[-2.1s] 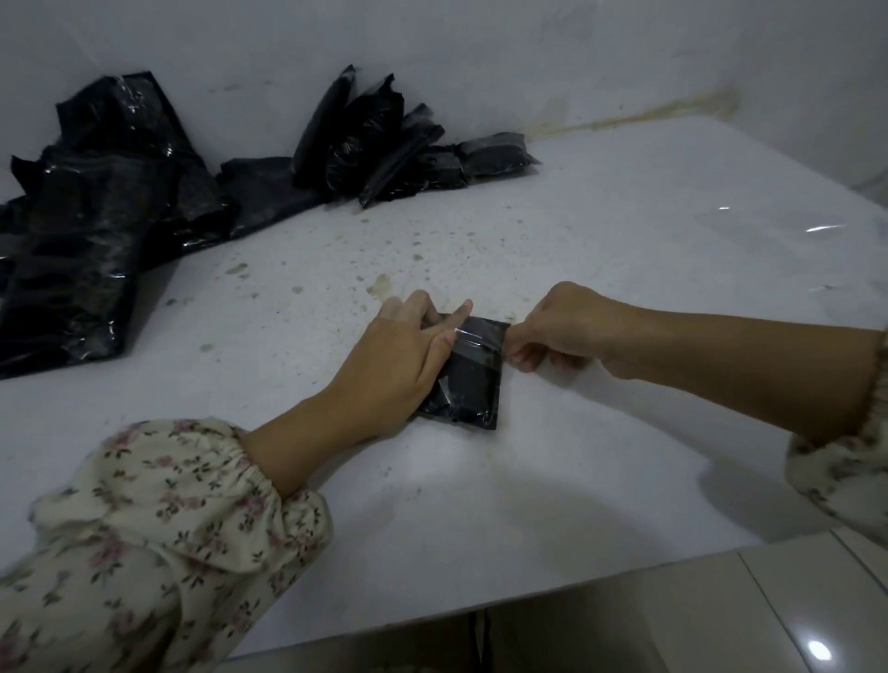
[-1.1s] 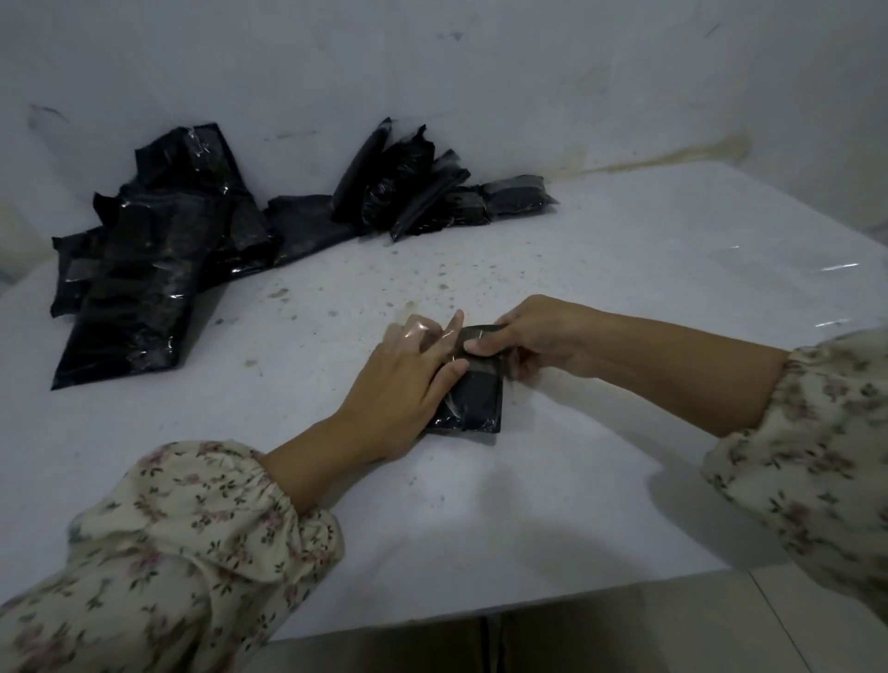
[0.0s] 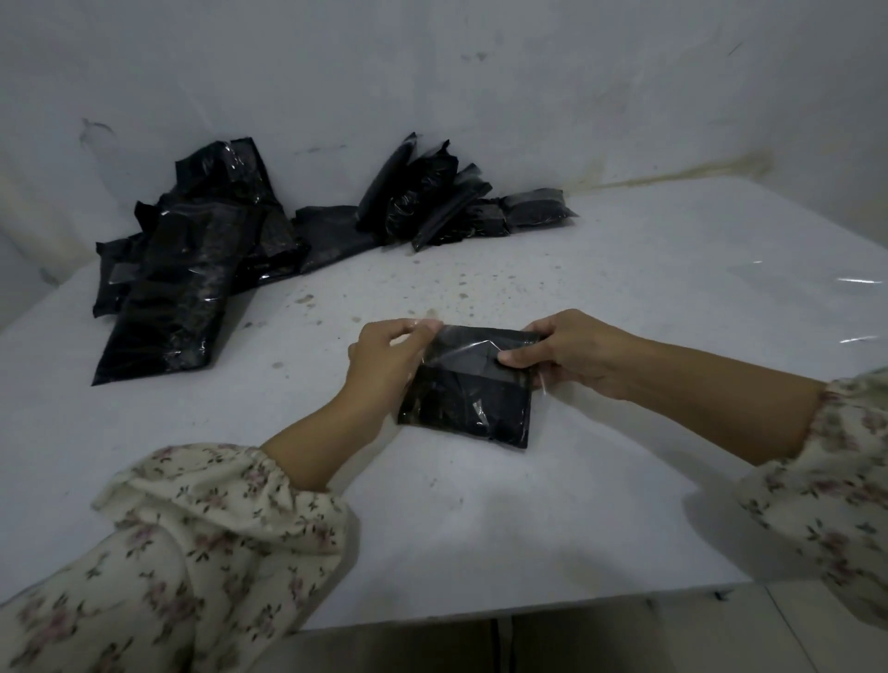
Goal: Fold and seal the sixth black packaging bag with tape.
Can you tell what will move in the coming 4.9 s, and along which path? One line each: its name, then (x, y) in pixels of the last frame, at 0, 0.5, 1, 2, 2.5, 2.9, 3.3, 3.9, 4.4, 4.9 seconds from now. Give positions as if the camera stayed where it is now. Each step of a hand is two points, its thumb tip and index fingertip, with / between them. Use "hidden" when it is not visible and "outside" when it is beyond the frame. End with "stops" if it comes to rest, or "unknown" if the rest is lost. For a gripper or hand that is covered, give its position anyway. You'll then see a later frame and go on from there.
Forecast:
small black plastic bag: (469, 386) (468, 389) (471, 402) (476, 407) (468, 412) (468, 411) (462, 409) (465, 408) (455, 397) (455, 393)
clear tape strip: (475, 355) (471, 354) (474, 370) (478, 375) (480, 381) (478, 382) (472, 379) (474, 383) (461, 375) (460, 374)
left hand: (440, 317)/(446, 330) (428, 305)/(440, 326) (413, 323)/(437, 333) (416, 331)/(438, 337) (441, 332)/(444, 333) (436, 344)/(434, 343) (434, 330)/(428, 309) (434, 337)/(421, 318) (422, 314)/(388, 292) (401, 291)/(419, 321)
right hand: (496, 364)/(501, 357) (494, 369)/(496, 344) (454, 337)/(454, 348) (462, 351)/(453, 364) (479, 382)/(475, 375) (477, 388)/(472, 373) (464, 373)/(472, 374) (459, 373)/(493, 378) (462, 376)/(456, 361) (459, 371)/(447, 349)

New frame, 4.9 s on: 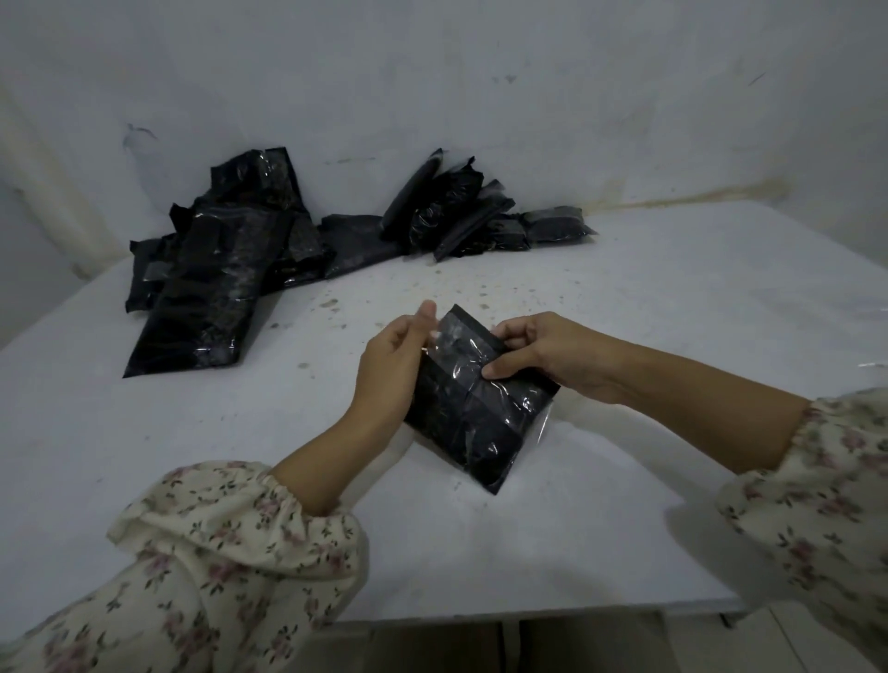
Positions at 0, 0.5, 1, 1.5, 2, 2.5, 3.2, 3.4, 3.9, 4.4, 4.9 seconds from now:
small black plastic bag: (480, 400) (486, 400) (497, 387) (503, 386) (510, 388) (518, 392) (460, 339) (457, 340) (467, 402) (464, 426) (465, 425)
clear tape strip: (486, 382) (491, 383) (503, 370) (507, 368) (514, 370) (524, 372) (458, 322) (457, 322) (468, 372) (479, 376) (484, 371)
left hand: (433, 298)/(448, 329) (462, 334)/(451, 321) (456, 329)/(459, 331) (482, 343)/(477, 340) (491, 356)/(463, 320) (500, 362)/(480, 324) (434, 323)/(447, 325) (434, 322)/(437, 318) (462, 344)/(431, 281) (516, 401)/(469, 300) (517, 403)/(477, 308)
right hand: (485, 379)/(472, 357) (455, 345)/(458, 345) (471, 336)/(466, 327) (472, 322)/(471, 324) (469, 320)/(474, 291) (482, 310)/(498, 275) (474, 322)/(473, 302) (483, 324)/(484, 309) (498, 366)/(502, 364) (498, 352)/(499, 357) (494, 347)/(495, 351)

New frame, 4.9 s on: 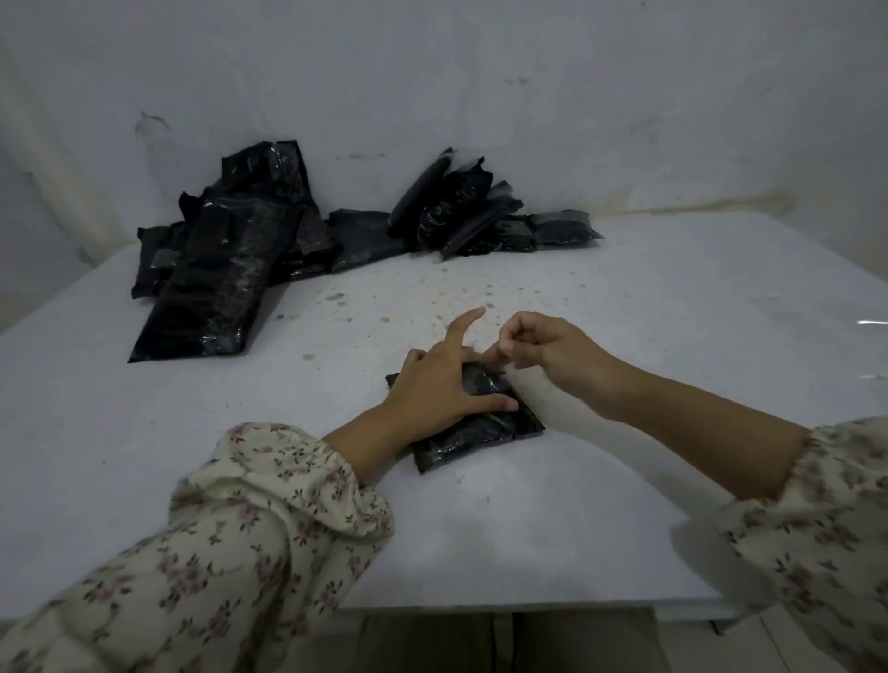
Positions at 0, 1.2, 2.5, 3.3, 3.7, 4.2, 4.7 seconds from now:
small black plastic bag: (469, 420) (471, 411) (480, 399) (474, 407) (472, 422) stops
clear tape strip: (490, 368) (488, 365) (417, 348) (429, 327) (457, 355) (468, 372) (451, 359)
left hand: (521, 400)/(484, 306) (493, 370)/(492, 356) (390, 318)/(390, 323) (404, 300)/(410, 307) (459, 335)/(460, 342) (457, 384)/(482, 344) (405, 334)/(405, 314)
right hand: (501, 345)/(502, 348) (504, 281)/(494, 331) (505, 364)/(499, 317) (493, 376)/(451, 366) (472, 305)/(466, 366) (479, 343)/(482, 360) (493, 344)/(498, 362)

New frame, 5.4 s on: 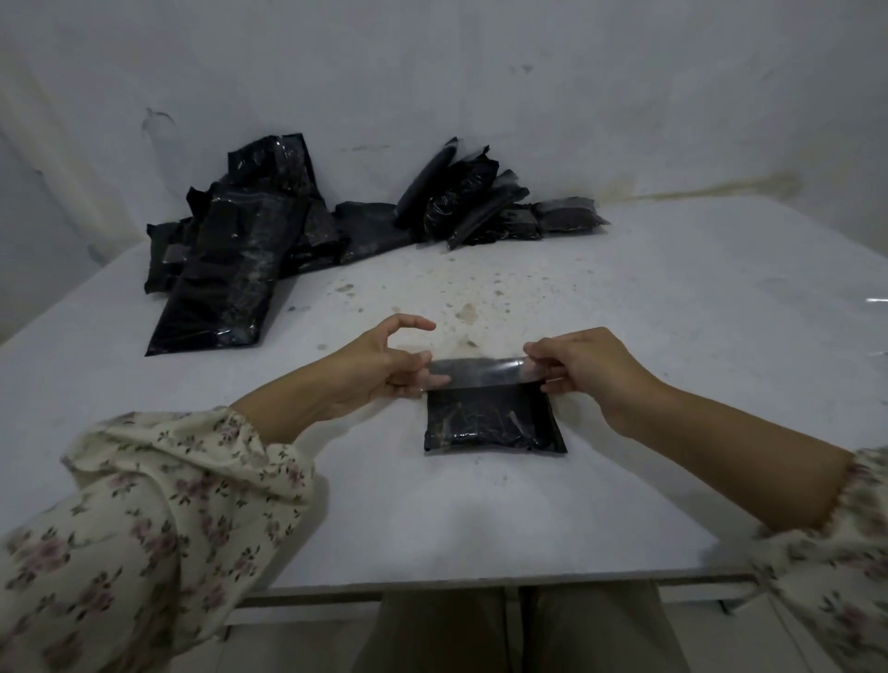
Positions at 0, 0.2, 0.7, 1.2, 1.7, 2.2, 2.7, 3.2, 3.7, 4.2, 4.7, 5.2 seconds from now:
clear tape strip: (480, 372) (482, 372) (489, 376) (491, 377) (491, 372) (489, 381) (487, 384) (488, 380) (484, 384) (470, 384) (464, 388) (479, 381)
left hand: (431, 355)/(437, 327) (433, 356)/(437, 326) (444, 363)/(444, 333) (448, 369)/(444, 339) (448, 366)/(449, 337) (448, 373)/(447, 342) (451, 379)/(440, 343) (451, 380)/(435, 342) (452, 367)/(431, 335) (436, 380)/(424, 354) (402, 358)/(395, 366) (446, 369)/(441, 363)
right hand: (527, 349)/(524, 367) (527, 349)/(526, 363) (536, 362)/(532, 378) (536, 369)/(539, 384) (540, 363)/(532, 375) (533, 371)/(540, 383) (524, 379)/(551, 395) (519, 353)/(508, 345) (510, 379)/(474, 370) (512, 392)/(473, 385) (505, 392)/(469, 388) (459, 371)/(452, 337)

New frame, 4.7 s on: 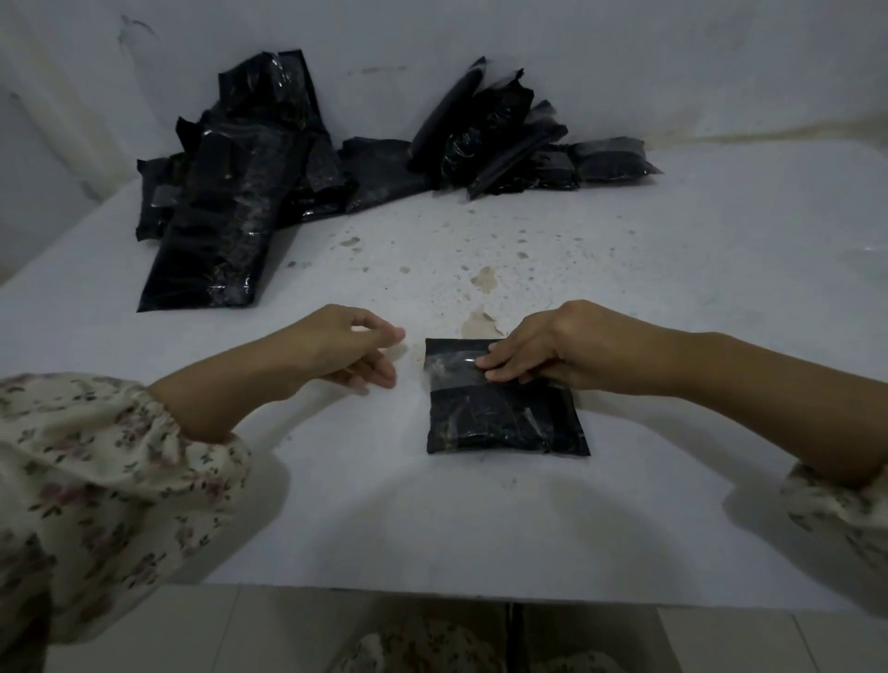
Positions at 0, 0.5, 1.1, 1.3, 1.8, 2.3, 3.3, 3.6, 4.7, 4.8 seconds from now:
small black plastic bag: (502, 398) (505, 391) (521, 366) (519, 364) (513, 365) (469, 324) (478, 327) (472, 322) (515, 289) (531, 282)
clear tape strip: (475, 370) (491, 365) (517, 338) (515, 337) (514, 343) (471, 296) (477, 298) (469, 293) (514, 260) (530, 251)
left hand: (407, 333)/(400, 339) (455, 349)/(449, 341) (466, 326)/(474, 300) (454, 358)/(463, 303) (460, 298)/(491, 314) (443, 295)/(458, 296) (473, 301)/(488, 300) (465, 294)/(478, 299) (431, 232)/(517, 261) (485, 223)/(533, 254)
right hand: (520, 378)/(480, 372) (470, 353)/(464, 311) (490, 335)/(490, 322) (491, 334)/(489, 319) (479, 338)/(480, 321) (515, 313)/(522, 278) (529, 260)/(498, 278) (544, 258)/(504, 277) (570, 236)/(547, 255) (581, 222)/(565, 248)

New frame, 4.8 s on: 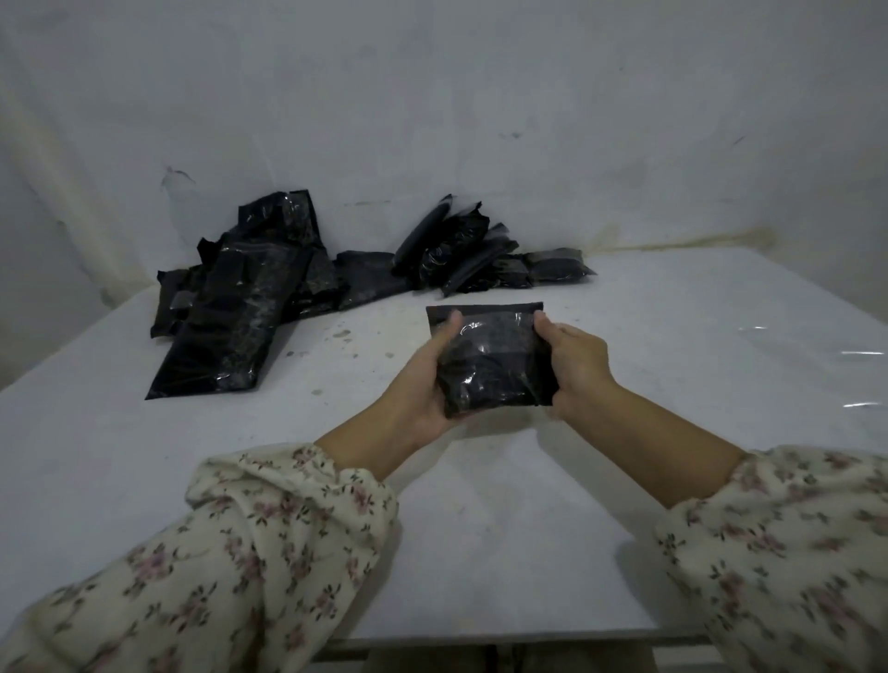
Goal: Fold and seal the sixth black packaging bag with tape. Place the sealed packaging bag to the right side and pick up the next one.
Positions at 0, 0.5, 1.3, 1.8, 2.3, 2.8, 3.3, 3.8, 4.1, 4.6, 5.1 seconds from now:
small black plastic bag: (493, 358) (535, 254) (553, 256) stops
clear tape strip: (491, 334) (534, 240) (547, 241) (547, 241) (547, 241) hidden hidden hidden hidden hidden hidden
long black plastic bag: (229, 321) (229, 321) (229, 321) (235, 298) (320, 253) (434, 395) (454, 413) (451, 420) (459, 433) (460, 441) (450, 438)
left hand: (454, 314)/(493, 337) (491, 269)/(487, 269) (339, 299)/(332, 267) (263, 307)/(262, 271) (322, 257)/(331, 227) (392, 345)/(358, 336) (407, 381)/(416, 363) (399, 352)/(402, 331) (388, 354)/(398, 346) (392, 376)/(405, 355) (389, 344)/(400, 350)
right hand: (527, 311)/(517, 331) (546, 266)/(556, 269) (495, 275)/(524, 281) (329, 323)/(327, 322) (356, 230)/(319, 273) (455, 373)/(446, 373) (482, 381)/(474, 361) (481, 348)/(470, 335) (501, 346)/(478, 339) (527, 362)/(513, 369) (523, 357)/(492, 364)

